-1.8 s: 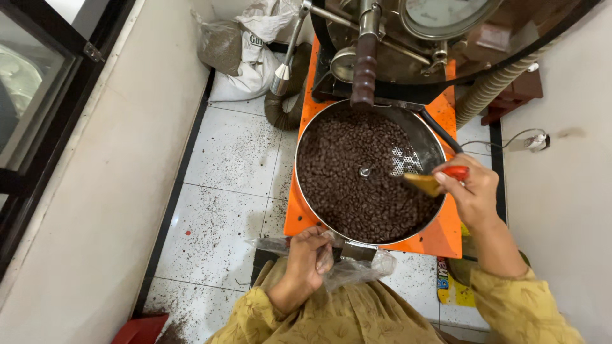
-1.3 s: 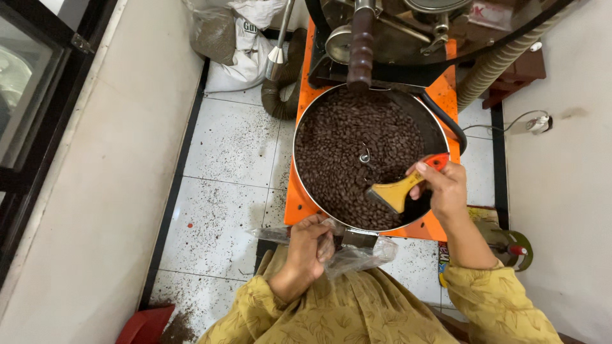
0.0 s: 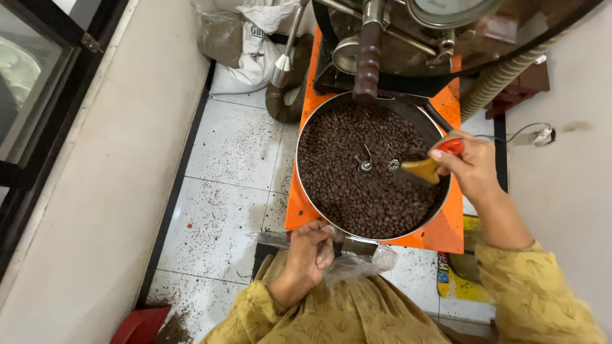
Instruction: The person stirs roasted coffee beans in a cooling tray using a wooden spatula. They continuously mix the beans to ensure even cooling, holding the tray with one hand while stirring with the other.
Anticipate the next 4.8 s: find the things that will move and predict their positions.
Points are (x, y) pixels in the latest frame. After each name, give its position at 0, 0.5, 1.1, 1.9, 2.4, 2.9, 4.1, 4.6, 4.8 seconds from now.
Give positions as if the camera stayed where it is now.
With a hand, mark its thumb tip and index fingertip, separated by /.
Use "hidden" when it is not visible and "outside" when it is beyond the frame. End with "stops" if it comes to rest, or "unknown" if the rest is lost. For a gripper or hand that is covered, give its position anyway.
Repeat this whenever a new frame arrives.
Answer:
yellow brush with red-tipped handle: (428, 164) (399, 192) (389, 193) (419, 173) (429, 167) (409, 195) (411, 202) (412, 197) (393, 199)
right hand: (431, 151)/(434, 164) (409, 170)/(402, 178) (397, 174)/(391, 181) (440, 158)/(434, 157) (434, 158)/(433, 161) (426, 183)/(419, 183) (422, 191)/(415, 192) (434, 179)/(424, 179) (410, 181)/(402, 181)

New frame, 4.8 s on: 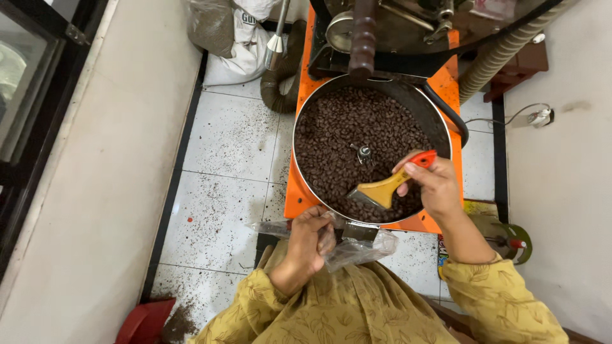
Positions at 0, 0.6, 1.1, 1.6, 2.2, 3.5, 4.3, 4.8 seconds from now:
yellow brush with red-tipped handle: (390, 185) (398, 175) (426, 161) (399, 183) (401, 177) (437, 152) (409, 177) (405, 181)
right hand: (407, 166)/(399, 167) (423, 161)/(412, 158) (436, 149)/(432, 158) (415, 169)/(406, 170) (425, 161)/(416, 161) (447, 142)/(443, 154) (427, 159)/(420, 163) (426, 162)/(419, 161)

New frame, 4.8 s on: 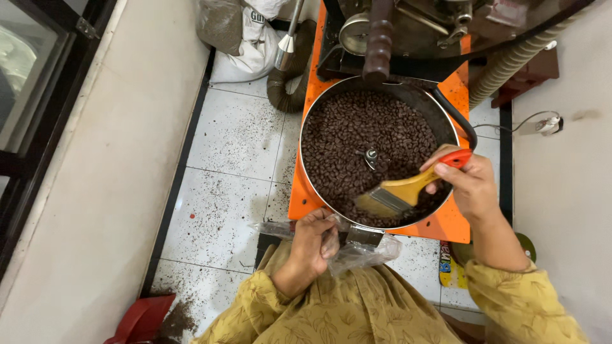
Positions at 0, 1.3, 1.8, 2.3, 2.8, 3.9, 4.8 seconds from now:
yellow brush with red-tipped handle: (414, 185) (406, 200) (455, 152) (414, 182) (402, 182) (436, 174) (396, 186)
right hand: (436, 167)/(428, 165) (419, 187)/(413, 198) (466, 141)/(461, 146) (429, 167)/(419, 171) (416, 169)/(406, 171) (453, 158)/(446, 163) (408, 170)/(402, 175)

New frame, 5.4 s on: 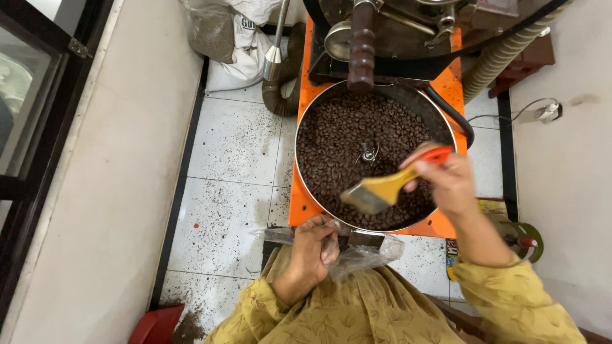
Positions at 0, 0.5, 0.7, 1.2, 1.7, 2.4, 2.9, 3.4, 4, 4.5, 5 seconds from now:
yellow brush with red-tipped handle: (395, 183) (434, 166) (425, 189) (421, 183) (404, 154) (420, 184) (405, 179) (405, 187) (402, 191) (405, 188) (433, 140)
right hand: (416, 162)/(405, 165) (447, 155)/(442, 154) (441, 176)/(435, 179) (435, 165)/(431, 170) (427, 149)/(418, 144) (430, 168)/(427, 173) (429, 160)/(420, 164) (423, 169)/(417, 173) (416, 172)/(410, 175) (419, 169)/(415, 174) (447, 137)/(446, 135)

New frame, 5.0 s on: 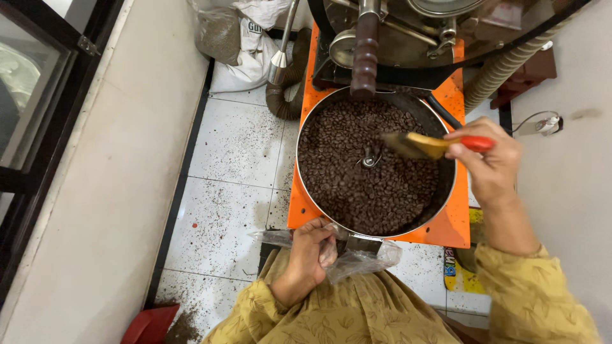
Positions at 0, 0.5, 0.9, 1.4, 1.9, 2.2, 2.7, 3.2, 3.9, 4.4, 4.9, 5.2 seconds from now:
yellow brush with red-tipped handle: (434, 146) (417, 194) (421, 186) (410, 195) (418, 129) (443, 166) (407, 195) (401, 197) (439, 144) (451, 161) (421, 192) (425, 185)
right hand: (449, 144)/(447, 141) (428, 184)/(422, 184) (441, 168)/(433, 171) (428, 179)/(422, 181) (422, 136)/(424, 129) (452, 156)/(450, 157) (419, 180)/(412, 185) (414, 182)/(407, 186) (462, 138)/(455, 134) (465, 148)/(459, 151) (436, 180)/(429, 190) (443, 169)/(436, 175)

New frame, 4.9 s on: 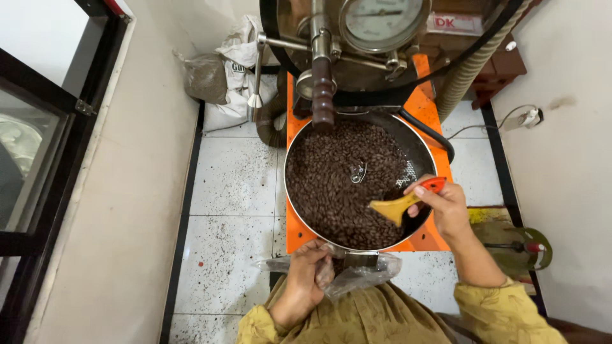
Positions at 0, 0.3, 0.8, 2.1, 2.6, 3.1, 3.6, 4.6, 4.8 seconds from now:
yellow brush with red-tipped handle: (404, 203) (406, 196) (401, 200) (393, 204) (414, 190) (396, 202) (397, 204) (424, 184) (412, 198)
right hand: (415, 190)/(411, 200) (419, 179)/(414, 185) (415, 182)/(412, 189) (413, 194)/(406, 193) (416, 179)/(417, 185) (410, 184)/(405, 190) (410, 186)/(404, 191) (433, 169)/(434, 180) (422, 181)/(417, 188)

